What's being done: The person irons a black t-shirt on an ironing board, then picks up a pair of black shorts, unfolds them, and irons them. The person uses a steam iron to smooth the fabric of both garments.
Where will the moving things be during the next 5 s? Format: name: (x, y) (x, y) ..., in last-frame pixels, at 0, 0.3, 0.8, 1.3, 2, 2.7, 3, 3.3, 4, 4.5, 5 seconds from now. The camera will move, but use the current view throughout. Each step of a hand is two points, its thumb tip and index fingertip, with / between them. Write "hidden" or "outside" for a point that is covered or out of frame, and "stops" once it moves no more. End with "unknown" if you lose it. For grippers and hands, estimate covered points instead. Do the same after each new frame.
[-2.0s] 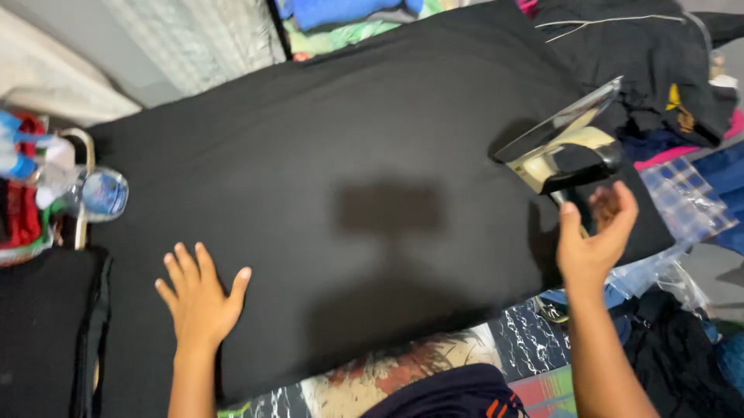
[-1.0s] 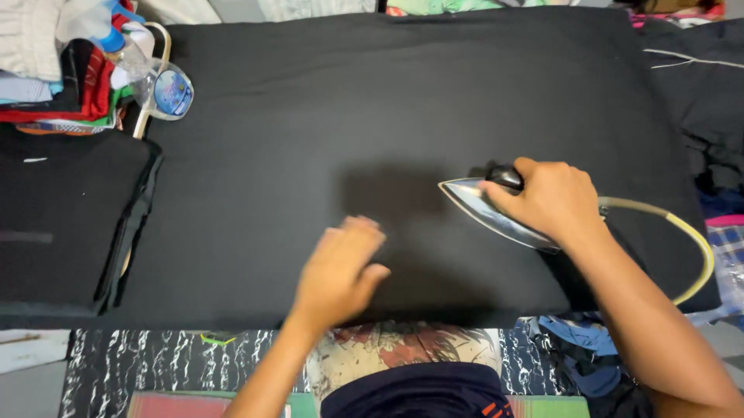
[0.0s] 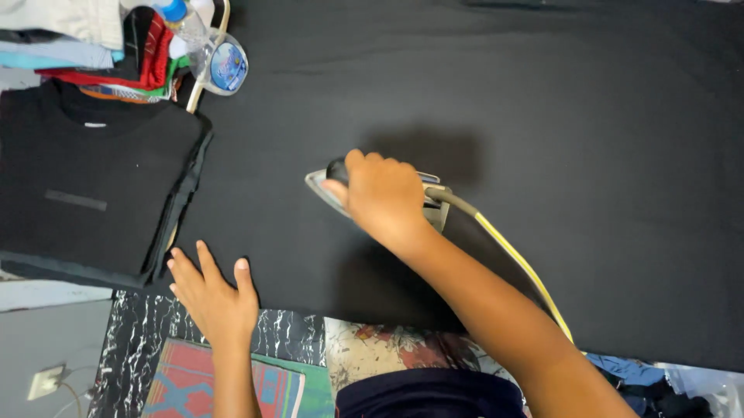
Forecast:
cream and black iron with yellow cord: (381, 195) (341, 193) (334, 129) (337, 88) (438, 54) (541, 70) (558, 121) (571, 167) (659, 143) (722, 80) outside
left hand: (240, 263)/(199, 244) (253, 233)/(214, 209) (280, 215)/(235, 193) (282, 217)/(238, 195) (285, 217)/(238, 189) (282, 217)/(236, 187) (280, 218)/(234, 187) (288, 217)/(240, 188) (427, 167)/(398, 127) (513, 61)/(490, 20) (511, 43)/outside
right hand: (323, 184)/(362, 177) (286, 198)/(314, 178) (285, 119)/(291, 78) (296, 50)/(285, 41) (432, 2)/outside (541, 19)/outside (561, 84)/(543, 64) (567, 140)/(555, 120) (661, 104)/(652, 82) (738, 25)/outside outside

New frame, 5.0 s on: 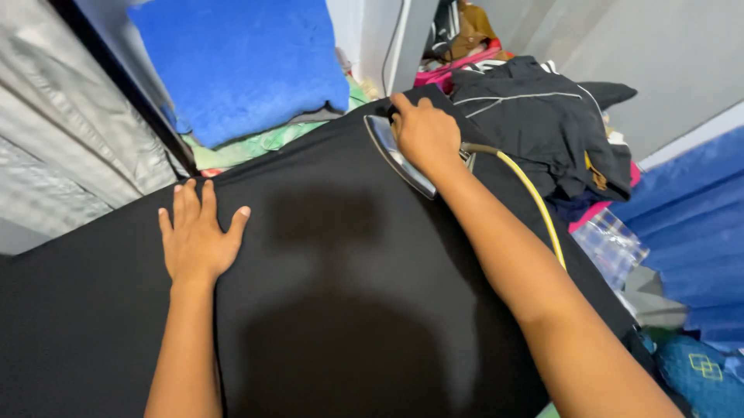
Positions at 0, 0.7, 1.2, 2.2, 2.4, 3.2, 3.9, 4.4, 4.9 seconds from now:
cream and black iron with yellow cord: (413, 153) (420, 270) (412, 189) (407, 165) (409, 166) (414, 170) stops
black shorts with white piping: (532, 122) (532, 122) (532, 122) (532, 122) (532, 122) (532, 122) (547, 118) (731, 109) (475, 267)
left hand: (244, 210)/(207, 183) (147, 298)/(106, 278) (94, 387)/(44, 374) (311, 350)/(293, 306) (310, 349)/(291, 304) (314, 350)/(295, 304) (324, 347)/(303, 302) (348, 345)/(321, 301) (259, 408)/(237, 390)
right hand: (396, 117)/(396, 101) (397, 262)/(390, 236) (375, 156)/(396, 147) (424, 157)/(419, 171) (409, 166)/(413, 164) (568, 137)/(576, 126) (594, 125)/(588, 121) outside (736, 110)/(704, 100)

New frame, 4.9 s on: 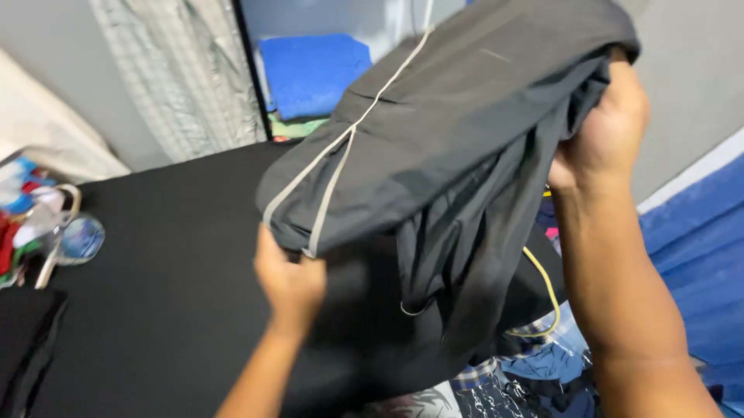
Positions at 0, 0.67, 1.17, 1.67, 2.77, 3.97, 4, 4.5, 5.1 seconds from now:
black shorts with white piping: (459, 157) (302, 258) (338, 254) (325, 259) (347, 268) (237, 319) (235, 317) (261, 305) (235, 160)
left hand: (306, 234)/(296, 217) (168, 228)/(164, 218) (308, 285)/(311, 235) (192, 245)/(212, 220) (306, 283)/(301, 262) (56, 312)/(22, 269) (48, 313)/(9, 272) (55, 264)/(34, 227) (29, 215)/(22, 192)
right hand: (593, 47)/(585, 49) (340, 167)/(339, 151) (345, 250)/(344, 221) (401, 223)/(399, 188) (346, 310)/(348, 255) (303, 263)/(299, 264) (308, 258)/(306, 259) (364, 230)/(353, 206) (408, 174)/(391, 155)

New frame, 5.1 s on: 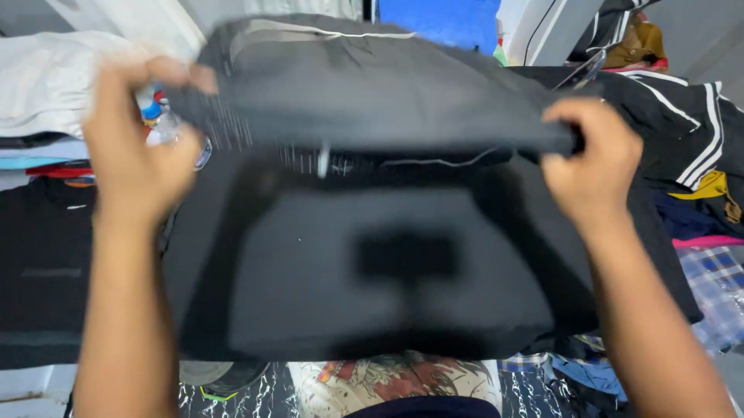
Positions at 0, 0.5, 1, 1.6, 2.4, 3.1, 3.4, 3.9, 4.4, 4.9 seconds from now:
black shorts with white piping: (372, 95) (390, 234) (411, 225) (413, 229) (395, 237) (411, 248) (417, 246) (414, 248) (427, 252) (422, 245)
left hand: (193, 113)/(194, 89) (269, 314)/(277, 275) (410, 282)/(380, 203) (405, 261)/(387, 223) (337, 277)/(333, 282) (468, 204)/(456, 173) (457, 182)/(454, 178) (464, 180)/(454, 169) (473, 170)/(472, 168) (404, 202)/(391, 160)
right hand: (557, 149)/(545, 123) (504, 280)/(498, 252) (402, 265)/(393, 263) (432, 309)/(424, 316) (506, 281)/(516, 264) (531, 333)/(538, 311) (549, 316)/(554, 318) (538, 310)/(539, 296) (548, 303)/(557, 302) (559, 300)/(564, 298)

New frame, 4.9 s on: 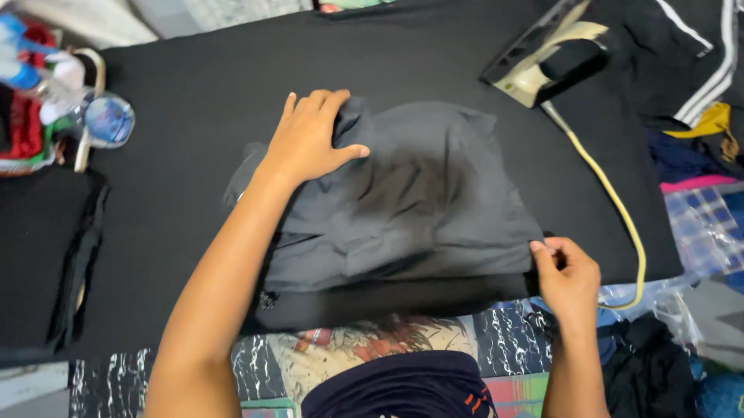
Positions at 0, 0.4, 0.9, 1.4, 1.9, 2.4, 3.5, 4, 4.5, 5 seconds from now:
black shorts with white piping: (389, 200) (387, 200) (383, 196) (366, 203) (374, 196) (372, 182) outside (313, 156) (324, 182) (321, 188)
left hand: (363, 153)/(346, 101) (331, 199)/(313, 141) (293, 148)/(293, 147) (249, 293)/(232, 275) (256, 274)/(232, 260) (221, 222)/(219, 234) unknown
right hand: (536, 248)/(541, 245) (541, 245)/(549, 237) (550, 238)/(553, 232) (542, 260)/(548, 244) (573, 236)/(575, 234) (596, 184)/(598, 185) outside (509, 181)/(507, 177) (497, 226)/(496, 221) (473, 195)/(464, 182)

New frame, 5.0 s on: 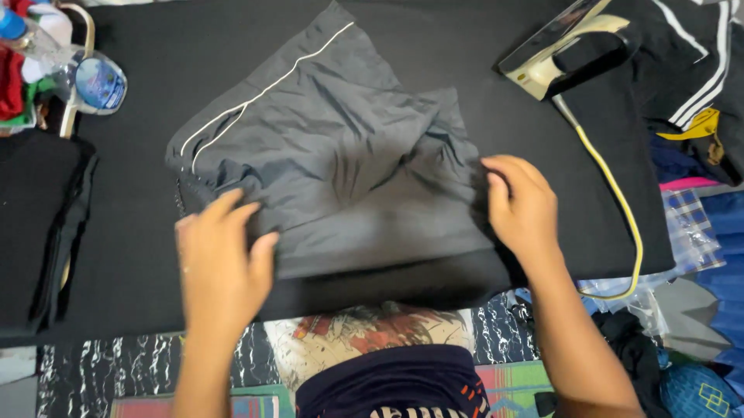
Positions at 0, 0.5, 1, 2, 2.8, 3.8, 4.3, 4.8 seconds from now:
black shorts with white piping: (337, 163) (334, 167) (341, 162) (340, 176) (363, 188) (345, 207) (356, 213) (353, 207)
left hand: (274, 236)/(253, 207) (335, 258)/(280, 202) (337, 260)/(284, 204) (269, 164)/(253, 121) (337, 199)/(331, 188) (293, 215)/(286, 196) (270, 161)/(261, 159) (232, 129)/(228, 138)
right hand: (491, 178)/(482, 164) (434, 191)/(452, 145) (446, 182)/(466, 139) (388, 120)/(370, 117) (411, 207)/(411, 147) (419, 214)/(391, 208) (458, 120)/(441, 114) (430, 99)/(434, 99)

